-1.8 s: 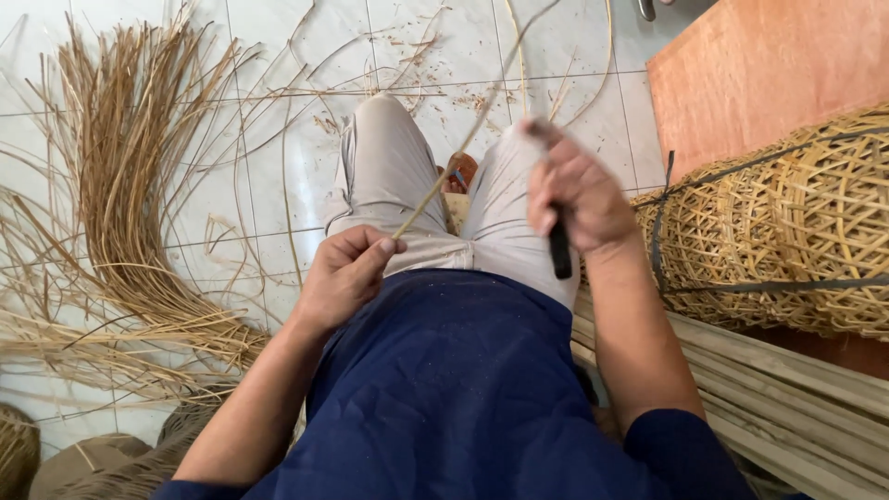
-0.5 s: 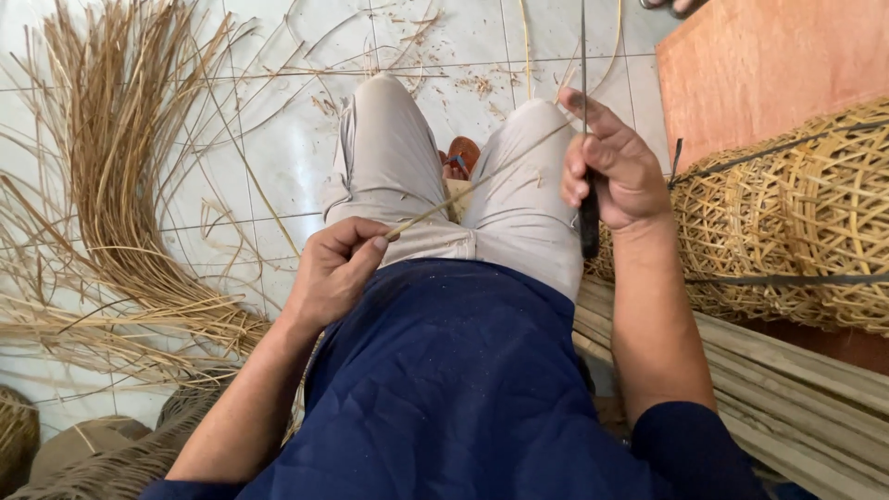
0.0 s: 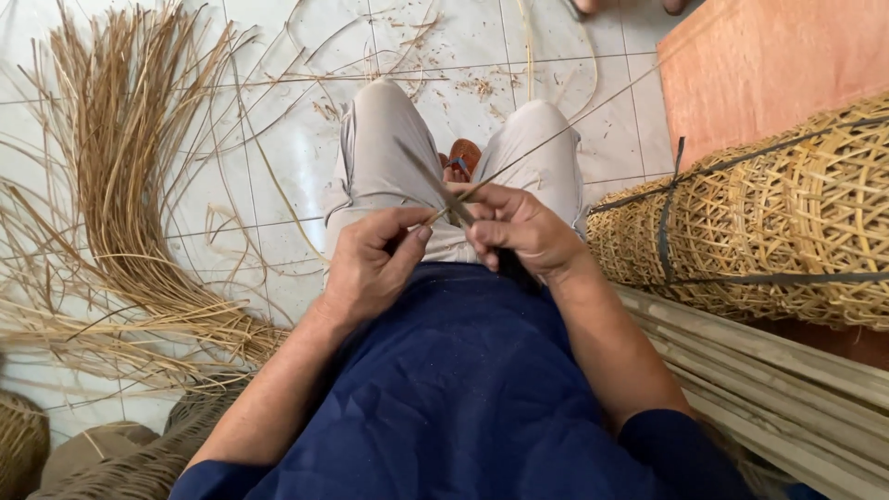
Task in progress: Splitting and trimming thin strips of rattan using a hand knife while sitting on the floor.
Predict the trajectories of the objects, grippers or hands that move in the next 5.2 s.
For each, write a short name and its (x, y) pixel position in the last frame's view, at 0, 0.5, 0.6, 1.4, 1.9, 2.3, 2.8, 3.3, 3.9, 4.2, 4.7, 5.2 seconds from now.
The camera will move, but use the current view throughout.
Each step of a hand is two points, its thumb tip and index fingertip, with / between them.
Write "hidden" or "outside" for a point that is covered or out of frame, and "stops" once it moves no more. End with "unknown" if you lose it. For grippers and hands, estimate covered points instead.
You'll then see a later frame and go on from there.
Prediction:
black-handled knife: (465, 217) (574, 162) (571, 170) (457, 234) (468, 219) (443, 239) (446, 237) (441, 236) (464, 223) (451, 237) (511, 218) (450, 237)
long thin rattan strip: (442, 212) (432, 223) (421, 208) (453, 219) (443, 230) (449, 221) (451, 217) (443, 223) (440, 225) (452, 226) (446, 219) (456, 222)
left hand: (426, 228)/(433, 214) (392, 251)/(400, 241) (390, 243)/(398, 234) (430, 236)/(435, 236) (434, 240)/(442, 239) (450, 225)/(451, 232) (445, 235)/(450, 233) (448, 243)/(445, 236) (429, 233)/(435, 226) (432, 239)/(436, 236) (420, 242)/(424, 237) (435, 247)/(435, 243)
right hand: (467, 236)/(444, 189) (570, 155)/(559, 108) (562, 166)/(546, 120) (473, 256)/(450, 208) (479, 241)/(463, 189) (461, 258)/(440, 210) (461, 254)/(442, 203) (457, 255)/(439, 208) (471, 238)/(453, 200) (471, 251)/(449, 211) (502, 221)/(484, 180) (472, 256)/(449, 211)

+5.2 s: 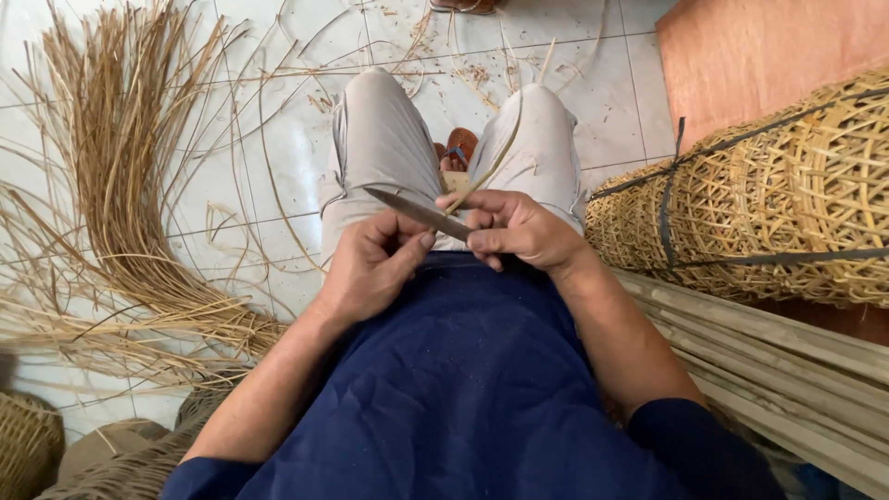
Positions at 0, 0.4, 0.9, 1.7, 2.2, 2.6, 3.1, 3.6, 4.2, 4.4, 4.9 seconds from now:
black-handled knife: (444, 225) (444, 222) (436, 226) (416, 213) (416, 212) (461, 189) (417, 216) (452, 216) (443, 224) (525, 131) (516, 170)
long thin rattan strip: (450, 210) (447, 204) (442, 206) (428, 193) (428, 195) (427, 198) (418, 203) (411, 196) (428, 221) (422, 208) (435, 209)
left hand: (430, 236)/(429, 232) (429, 235)/(432, 234) (440, 238)/(444, 239) (425, 214)/(431, 218) (425, 217)/(427, 221) (405, 207)/(415, 200) (411, 219)/(420, 221) (395, 217)/(402, 211) (408, 236)/(414, 232) (399, 233)/(403, 230) (403, 228)/(410, 242)
right hand: (467, 244)/(443, 199) (462, 241)/(437, 192) (454, 246)/(430, 196) (435, 236)/(426, 181) (437, 234)/(425, 181) (468, 213)/(455, 188) (434, 233)/(413, 191) (470, 232)/(444, 182) (467, 229)/(446, 185) (518, 155)/(501, 112) (522, 190)/(501, 144)

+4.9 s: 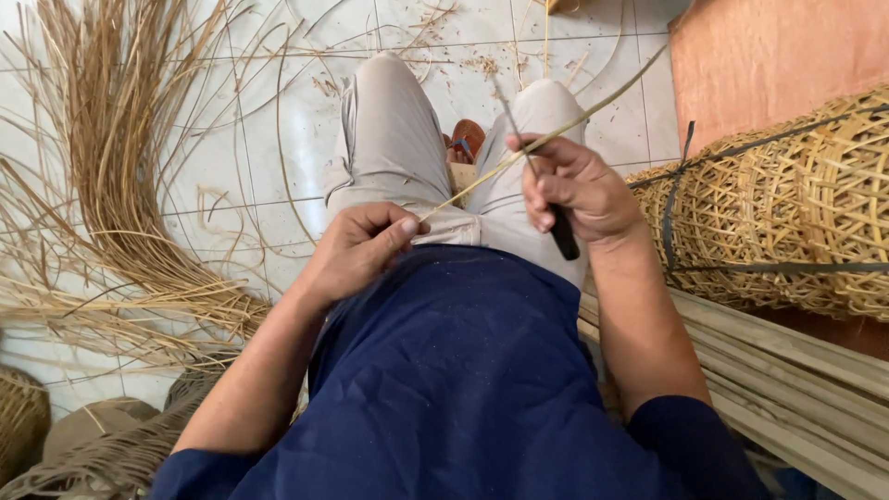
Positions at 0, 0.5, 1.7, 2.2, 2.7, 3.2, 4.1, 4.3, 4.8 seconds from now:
black-handled knife: (532, 167) (548, 136) (448, 227) (451, 220) (446, 221) (502, 218) (470, 201) (514, 191) (452, 207)
left hand: (413, 220)/(419, 235) (431, 236)/(430, 228) (439, 228)/(438, 223) (443, 231)/(442, 228) (438, 230)/(433, 234) (430, 228)/(419, 228) (434, 219)/(430, 219) (426, 228)/(426, 224) (434, 226)/(432, 229)
right hand: (537, 187)/(518, 139) (551, 158)/(528, 117) (471, 238)/(443, 188) (474, 236)/(448, 191) (469, 235)/(445, 195) (494, 209)/(475, 167) (480, 218)/(457, 179) (507, 191)/(489, 148) (467, 232)/(443, 187)

